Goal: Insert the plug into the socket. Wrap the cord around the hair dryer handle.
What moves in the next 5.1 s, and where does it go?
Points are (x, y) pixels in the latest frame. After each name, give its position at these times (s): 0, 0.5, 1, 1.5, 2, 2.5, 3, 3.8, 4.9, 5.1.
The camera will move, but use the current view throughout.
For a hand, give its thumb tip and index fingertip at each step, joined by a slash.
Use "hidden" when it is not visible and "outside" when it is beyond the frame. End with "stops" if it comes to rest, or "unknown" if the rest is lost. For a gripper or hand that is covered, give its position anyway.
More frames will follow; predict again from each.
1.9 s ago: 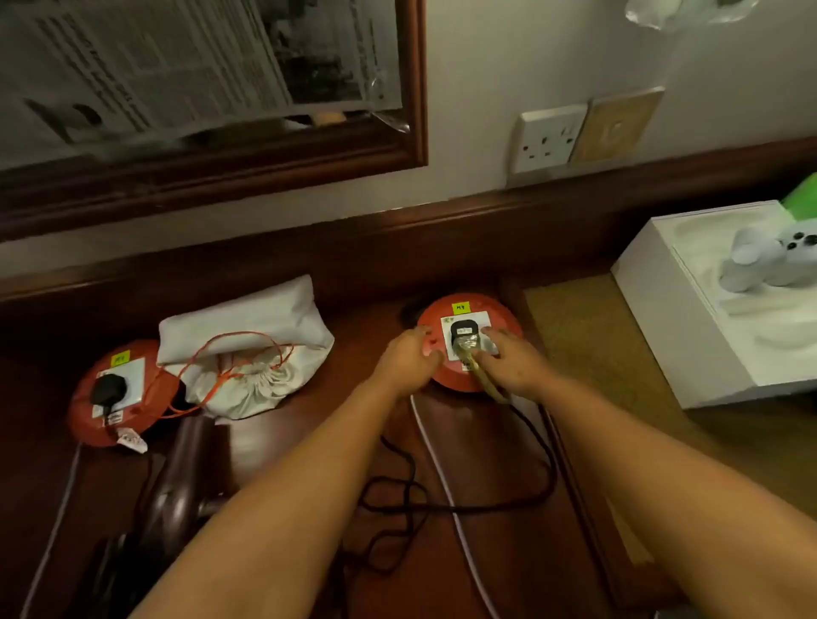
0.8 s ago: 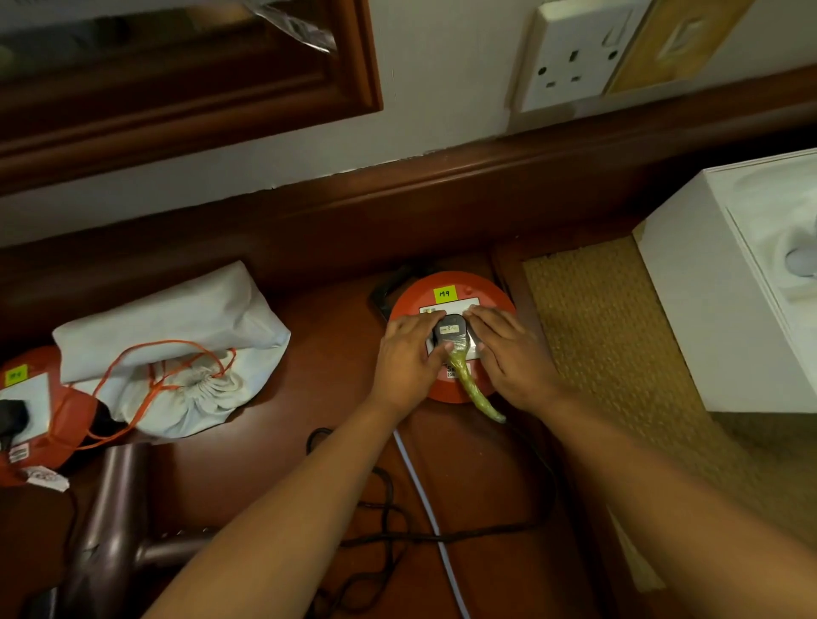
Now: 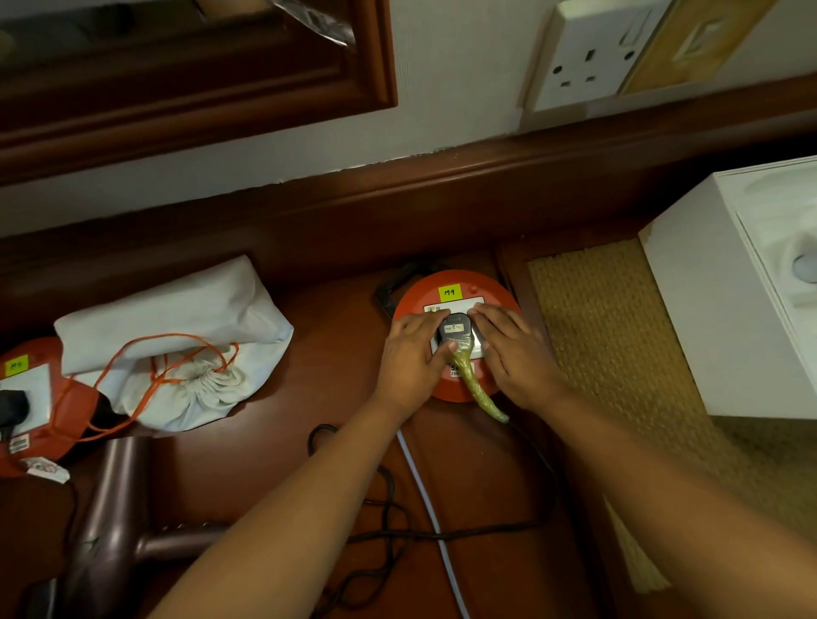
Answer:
black power cord with taped plug: (456, 332) (456, 331) (455, 334) (453, 334) (454, 333) (454, 331) (455, 330) (463, 363) (388, 474) (381, 476)
left hand: (458, 339)/(444, 313) (463, 338)/(446, 312) (441, 354)/(429, 305) (440, 364)/(424, 303) (438, 366)/(424, 304) (439, 365)/(423, 305) (439, 365)/(424, 304) (412, 392)/(412, 346) (227, 562)/(238, 516) (235, 553)/(237, 509)
right hand: (485, 339)/(473, 310) (487, 330)/(473, 304) (467, 349)/(475, 305) (438, 353)/(463, 304) (441, 346)/(465, 309) (442, 345)/(464, 315) (444, 341)/(466, 308) (451, 378)/(475, 334) (393, 496)/(396, 464) (364, 512)/(370, 480)

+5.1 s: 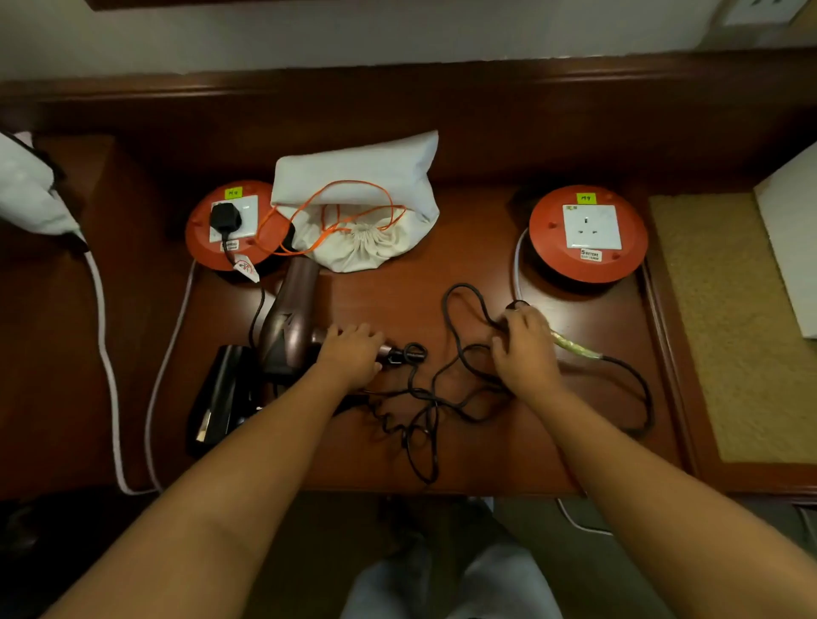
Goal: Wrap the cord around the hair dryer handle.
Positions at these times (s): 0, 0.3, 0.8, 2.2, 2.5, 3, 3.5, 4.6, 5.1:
metallic mauve hair dryer: (291, 327) (291, 324) (283, 289) (245, 211) (245, 205) (217, 191) (210, 175) (173, 168) (186, 146)
black power cord with taped plug: (518, 314) (521, 318) (516, 317) (500, 312) (509, 308) (505, 307) (488, 300) (468, 359) (475, 353)
left hand: (379, 362)/(380, 335) (367, 360)/(370, 334) (384, 317)/(388, 278) (403, 225)/(368, 233) (426, 235)/(380, 231) (413, 244)/(380, 221) (395, 217)/(358, 192) (377, 171)/(322, 149) (392, 153)/(343, 134)
right hand: (499, 339)/(505, 320) (406, 367)/(414, 359) (449, 306)/(440, 314) (427, 245)/(414, 259) (457, 227)/(450, 249) (454, 179)/(450, 187) (450, 135)/(448, 147) (429, 221)/(406, 254) (443, 198)/(419, 228)

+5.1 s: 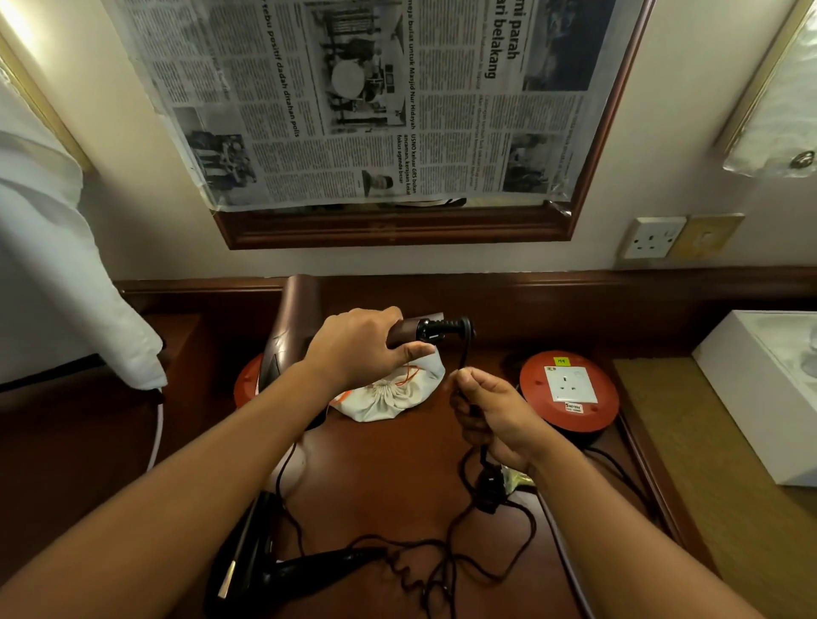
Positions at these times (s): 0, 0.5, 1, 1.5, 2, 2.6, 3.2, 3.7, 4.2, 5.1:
metallic mauve hair dryer: (295, 337) (294, 326) (290, 326) (289, 321) (289, 323) (289, 344) (288, 345) (290, 343) (299, 339) (285, 327)
left hand: (429, 346)/(394, 331) (431, 358)/(392, 335) (423, 375)/(392, 348) (423, 381)/(393, 350) (429, 376)/(393, 348) (434, 364)/(390, 345) (432, 356)/(391, 342) (435, 352)/(395, 338) (437, 358)/(403, 342) (425, 382)/(393, 353)
right hand: (459, 372)/(443, 390) (454, 364)/(453, 375) (454, 348)/(446, 354) (447, 334)/(446, 332) (454, 328)/(448, 325) (471, 350)/(463, 333) (464, 376)/(460, 396) (458, 388)/(455, 414) (460, 365)/(464, 394) (458, 329)/(451, 323)

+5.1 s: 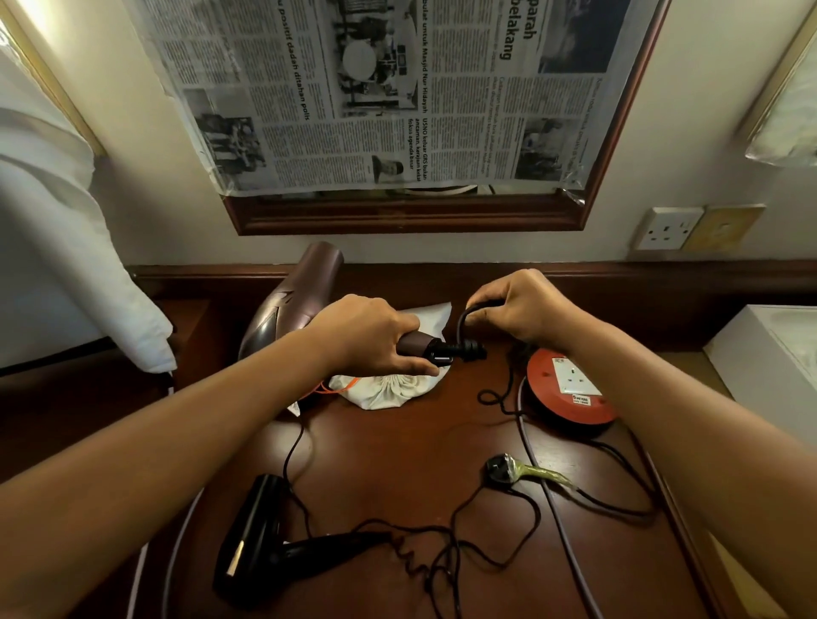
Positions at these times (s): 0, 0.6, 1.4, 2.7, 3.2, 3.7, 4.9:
metallic mauve hair dryer: (294, 311) (294, 331) (298, 328) (302, 307) (301, 307) (309, 306) (304, 320)
left hand: (434, 369)/(401, 340) (442, 354)/(397, 339) (444, 344)/(402, 328) (445, 341)/(408, 325) (440, 352)/(410, 328) (441, 353)/(419, 330) (445, 342)/(417, 324)
right hand: (467, 317)/(460, 310) (468, 318)/(465, 320) (462, 373)/(455, 363) (467, 350)/(467, 366) (477, 331)/(472, 339) (473, 312)/(470, 309) (487, 349)/(476, 326)

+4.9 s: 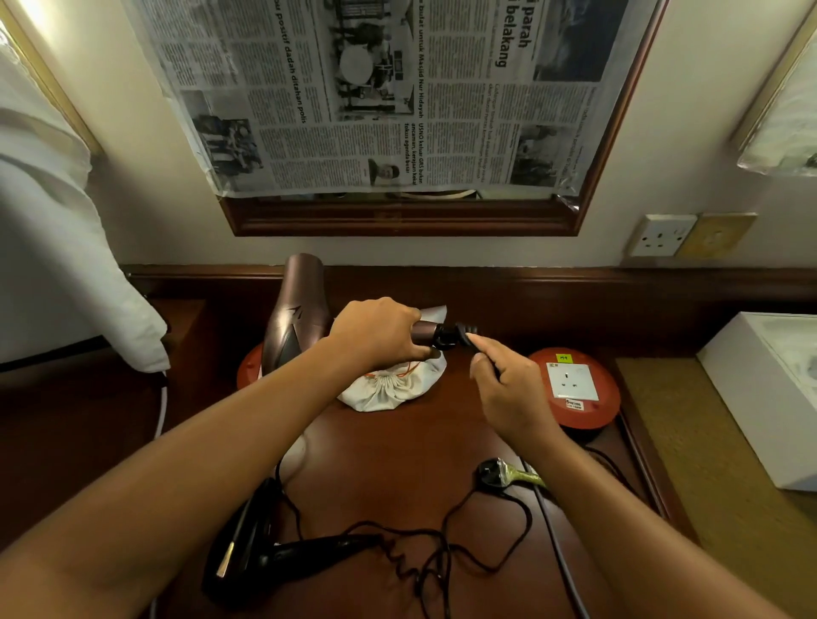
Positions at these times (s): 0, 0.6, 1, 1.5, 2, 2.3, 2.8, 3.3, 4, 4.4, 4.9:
metallic mauve hair dryer: (297, 322) (301, 326) (294, 320) (297, 305) (301, 309) (306, 315) (310, 323) (304, 335) (297, 327) (297, 324) (308, 328)
black power cord with taped plug: (492, 475) (496, 475) (494, 478) (493, 479) (493, 477) (488, 478) (482, 476) (480, 477) (482, 479) (480, 478) (483, 499)
left hand: (438, 345)/(410, 327) (445, 342)/(413, 327) (440, 336)/(402, 325) (443, 333)/(410, 316) (440, 361)/(412, 339) (444, 365)/(419, 341) (446, 370)/(418, 349) (442, 353)/(410, 341) (441, 342)/(413, 327) (442, 336)/(410, 326) (454, 354)/(423, 337)
right hand: (478, 353)/(468, 330) (469, 365)/(459, 383) (459, 368)/(438, 374) (466, 349)/(483, 388) (472, 315)/(477, 327) (475, 293)/(475, 293) (466, 298)/(463, 291) (465, 358)/(460, 344) (464, 399)/(455, 412) (450, 373)/(450, 398) (458, 361)/(447, 368)

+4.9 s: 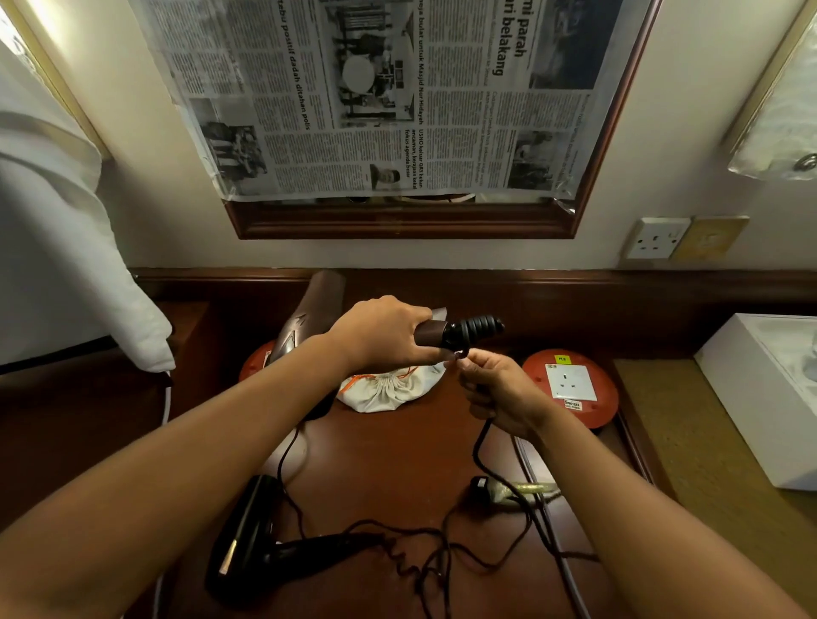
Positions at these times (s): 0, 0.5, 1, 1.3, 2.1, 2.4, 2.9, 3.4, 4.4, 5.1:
metallic mauve hair dryer: (311, 325) (304, 324) (303, 323) (301, 330) (294, 330) (296, 327) (307, 332) (313, 330) (306, 341) (314, 335)
left hand: (453, 351)/(423, 335) (433, 366)/(412, 346) (427, 354)/(410, 339) (427, 346)/(410, 335) (423, 339)/(407, 328) (427, 335)/(408, 323) (443, 343)/(421, 332) (447, 358)/(426, 343) (430, 356)/(411, 347) (442, 346)/(425, 335)
right hand: (457, 358)/(447, 366) (457, 322)/(458, 322) (453, 305)/(448, 300) (454, 317)/(446, 317) (447, 372)/(437, 377) (447, 370)/(441, 402) (459, 358)/(451, 389) (457, 356)/(455, 373) (449, 331)/(450, 336) (456, 373)/(448, 392)

